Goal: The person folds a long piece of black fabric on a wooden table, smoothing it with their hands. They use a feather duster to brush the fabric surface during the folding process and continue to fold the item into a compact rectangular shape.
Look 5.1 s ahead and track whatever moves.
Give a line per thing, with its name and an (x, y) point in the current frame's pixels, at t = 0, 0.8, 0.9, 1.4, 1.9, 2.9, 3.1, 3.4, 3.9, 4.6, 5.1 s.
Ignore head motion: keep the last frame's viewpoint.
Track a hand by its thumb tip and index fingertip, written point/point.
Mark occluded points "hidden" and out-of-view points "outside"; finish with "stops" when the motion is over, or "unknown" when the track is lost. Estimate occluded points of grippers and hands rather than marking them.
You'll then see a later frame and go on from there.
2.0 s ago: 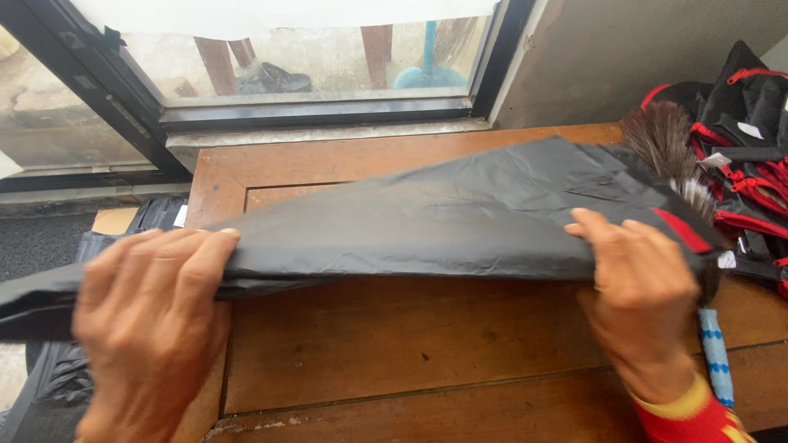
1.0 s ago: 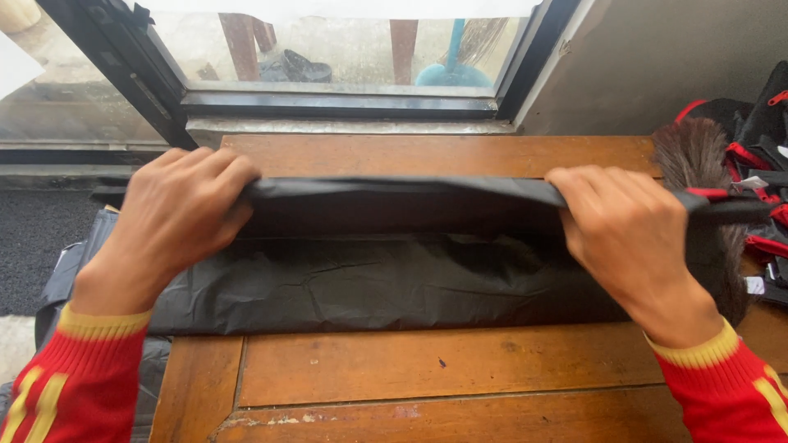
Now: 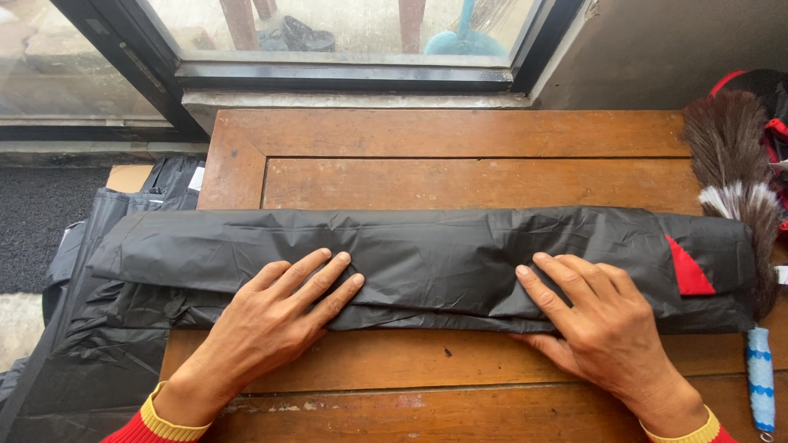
long black fabric with red patch: (425, 268) (451, 228) (454, 228) (442, 230) (423, 221) (432, 224) (437, 221) (448, 216) (437, 213) (458, 206) (472, 206)
left hand: (319, 301)/(357, 278) (386, 284)/(388, 245) (368, 266)/(390, 247) (372, 257)/(378, 255) (459, 294)/(466, 186) (466, 278)/(472, 208) (469, 271)/(474, 205) (477, 269)/(474, 204) (470, 261)/(431, 175) (442, 268)/(405, 177) (462, 300)/(415, 179)
right hand: (514, 330)/(522, 271) (571, 264)/(543, 230) (563, 274)/(545, 230) (473, 281)/(473, 234) (451, 279)/(431, 243) (505, 222)/(520, 170) (512, 219)/(525, 167) (479, 195)/(496, 152) (420, 191)/(438, 157) (454, 184)/(473, 153) (421, 184)/(422, 154)

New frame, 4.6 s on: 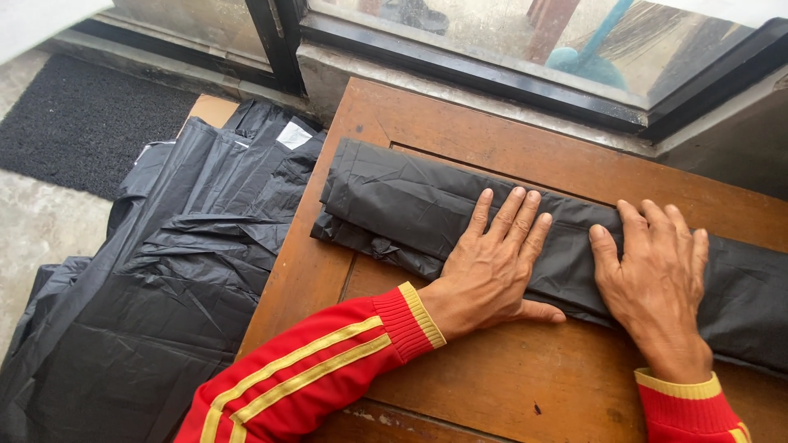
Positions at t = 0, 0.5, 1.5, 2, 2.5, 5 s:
long black fabric with red patch: (597, 261) (618, 269) (612, 271) (603, 268) (641, 284) (506, 260)
left hand: (562, 322)/(549, 213) (573, 363)/(554, 217) (458, 294)/(395, 166) (433, 278)/(397, 175) (457, 294)/(401, 173) (536, 336)/(585, 273)
right hand: (595, 235)/(624, 207) (562, 225)/(569, 191) (553, 231)/(569, 193) (352, 179)/(402, 143) (556, 254)/(609, 214) unknown

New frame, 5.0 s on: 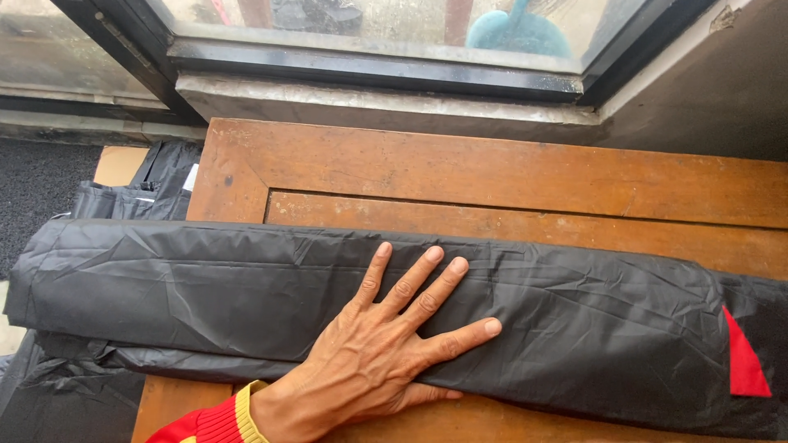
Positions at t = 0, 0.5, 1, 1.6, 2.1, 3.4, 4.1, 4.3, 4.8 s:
long black fabric with red patch: (412, 314) (396, 311) (430, 323) (448, 326) (471, 326) (438, 321) (475, 298) (461, 293) (468, 293)
left hand: (460, 400)/(498, 323) (462, 398)/(501, 322) (478, 413)/(515, 327) (615, 437)/(675, 353) (619, 434)/(674, 359) (559, 433)/(642, 335) (478, 350)/(515, 285) (494, 370)/(514, 288) (503, 377)/(521, 291)

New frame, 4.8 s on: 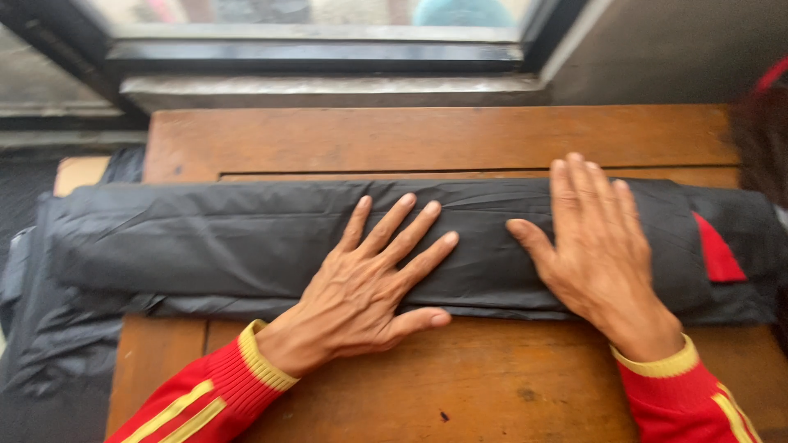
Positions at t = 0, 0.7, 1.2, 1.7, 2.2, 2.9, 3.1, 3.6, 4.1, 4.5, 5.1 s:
long black fabric with red patch: (412, 249) (430, 246) (416, 250) (440, 243) (428, 262) (445, 253) (431, 252) (395, 260) (381, 261) (369, 251) (366, 248)
left hand: (446, 317)/(454, 238) (417, 273)/(391, 197) (274, 253)/(190, 181) (233, 246)/(197, 183) (279, 259)/(201, 184) (257, 259)/(180, 180) (278, 273)/(211, 184) (460, 337)/(450, 228) (459, 328)/(454, 224) (496, 330)/(529, 247) (503, 333)/(548, 268)
right hand: (515, 229)/(558, 163) (410, 259)/(438, 181) (403, 257)/(432, 182) (155, 270)/(203, 181) (348, 265)/(391, 189) (431, 228)/(483, 160) (433, 223)/(490, 162) (449, 239)/(456, 186) (605, 232)/(639, 180) (556, 222)/(595, 172) (631, 212)/(657, 172)

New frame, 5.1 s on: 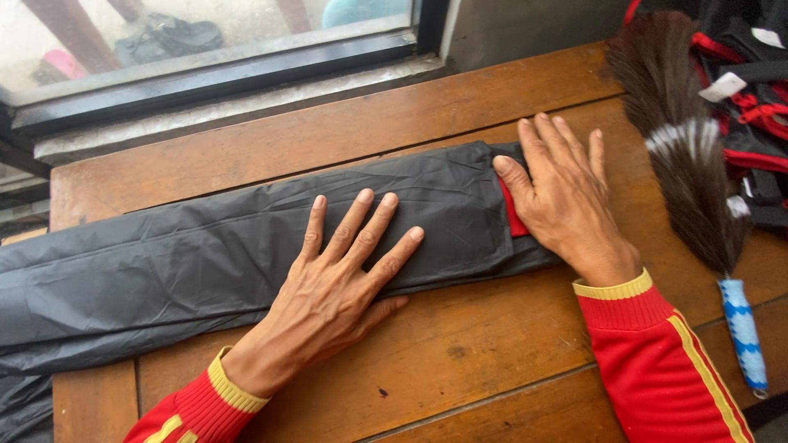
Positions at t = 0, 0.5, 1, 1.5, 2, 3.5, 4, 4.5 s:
long black fabric with red patch: (265, 252) (262, 244) (262, 244) (262, 244) (262, 244) (246, 248) (235, 255) (244, 251)
feather duster with blue handle: (689, 170) (689, 170) (685, 175) (676, 179) (650, 136) (402, 191) (390, 247) (506, 202)
left hand: (408, 303)/(422, 233) (621, 429)/(661, 328) (655, 438)/(700, 398) (649, 421)/(683, 398) (245, 283)/(210, 202) (270, 292)/(261, 270) (259, 289)/(256, 284) (269, 296)/(303, 277)
right hand: (501, 164)/(523, 123) (660, 245)/(673, 185) (700, 297)/(735, 268) (708, 299)/(725, 274) (702, 277)/(711, 241) (470, 281)/(408, 227) (460, 335)/(413, 286) (544, 305)/(526, 251)

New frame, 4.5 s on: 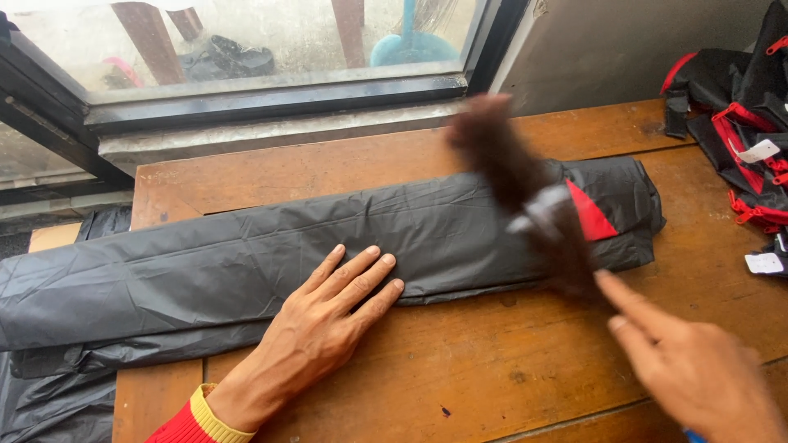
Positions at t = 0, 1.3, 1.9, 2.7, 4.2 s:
long black fabric with red patch: (339, 256) (385, 253) (359, 256) (437, 236) (437, 237)
feather duster with blue handle: (557, 234) (411, 249) (212, 203) (427, 140) (298, 252)
left hand: (365, 300)/(398, 285) (381, 317)/(405, 297) (383, 321)/(387, 304) (387, 278)/(317, 190) (155, 239)/(53, 222)
right hand: (611, 332)/(589, 279) (496, 323)/(465, 274) (312, 270)/(285, 221) (464, 209)/(461, 177) (402, 315)/(376, 273)

